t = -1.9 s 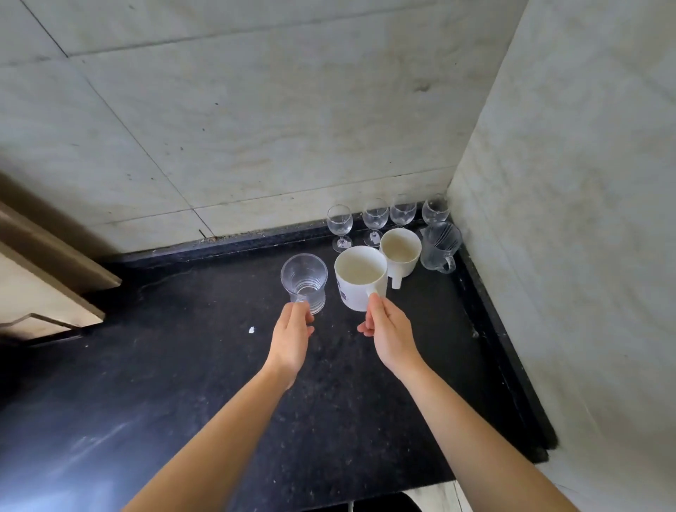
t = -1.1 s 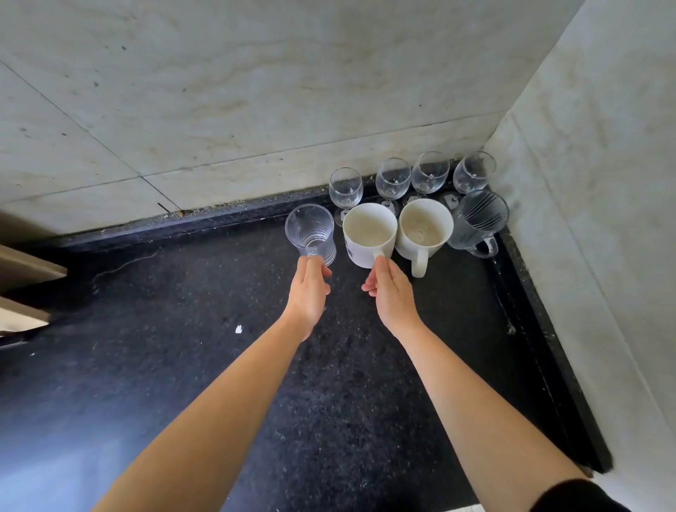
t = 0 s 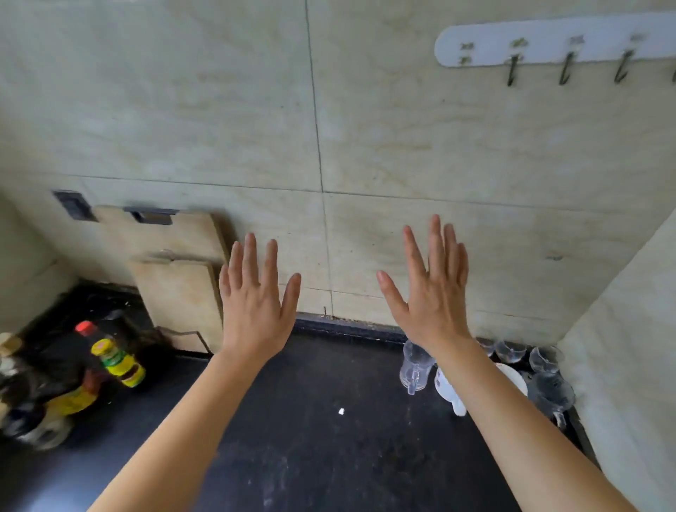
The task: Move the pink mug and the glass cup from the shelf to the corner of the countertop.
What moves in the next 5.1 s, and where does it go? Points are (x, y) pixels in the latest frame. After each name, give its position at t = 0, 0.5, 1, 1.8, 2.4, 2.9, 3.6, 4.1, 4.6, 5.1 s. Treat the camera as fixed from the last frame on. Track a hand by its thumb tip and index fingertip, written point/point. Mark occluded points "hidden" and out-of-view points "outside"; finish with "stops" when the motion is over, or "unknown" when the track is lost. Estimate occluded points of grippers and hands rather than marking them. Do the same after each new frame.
left hand: (294, 276)/(270, 244) outside unknown
right hand: (384, 271)/(411, 227) (57, 446)/(70, 348) unknown

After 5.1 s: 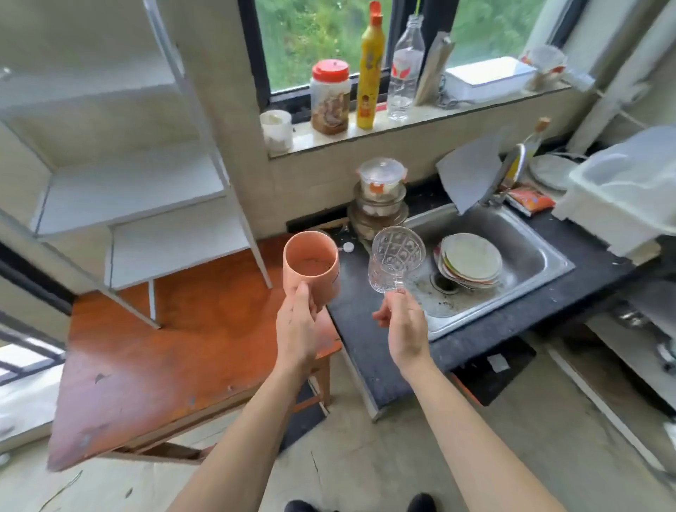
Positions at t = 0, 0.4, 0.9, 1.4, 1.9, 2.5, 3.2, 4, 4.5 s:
pink mug: (312, 268) (616, 275) outside outside outside outside outside outside hidden
grid-patterned glass mug: (395, 259) outside outside outside outside outside outside outside outside
left hand: (301, 283)/(315, 305) (622, 287)/(628, 321) outside outside outside outside outside outside outside
right hand: (391, 294)/(384, 311) outside outside outside unknown

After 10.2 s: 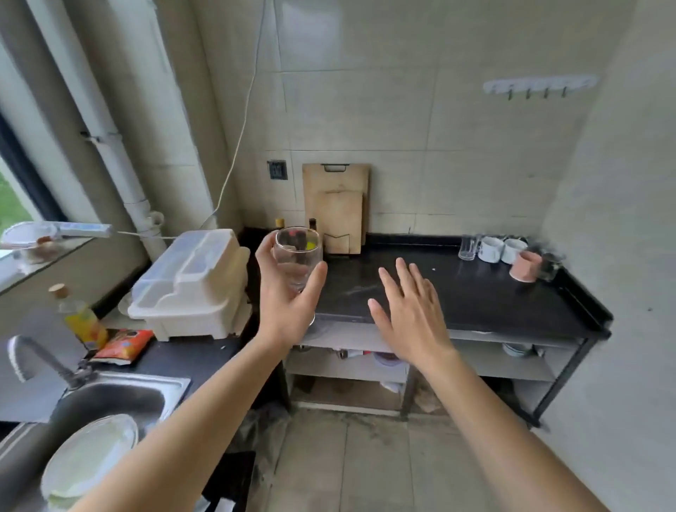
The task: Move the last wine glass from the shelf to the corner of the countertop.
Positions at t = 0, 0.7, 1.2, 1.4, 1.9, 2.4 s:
tall wine glass: (298, 269) (484, 192) (524, 199) (516, 210) (499, 242) (504, 250)
left hand: (324, 264)/(287, 233) (500, 190)/(481, 170) (544, 197)/(525, 182) (534, 208)/(520, 194) (512, 238)/(499, 229) (517, 248)/(505, 238)
right hand: (374, 299)/(385, 268) (527, 234)/(546, 217) (568, 224)/(580, 211) (557, 231)/(566, 220) (528, 258)/(536, 247) (527, 273)/(527, 256)

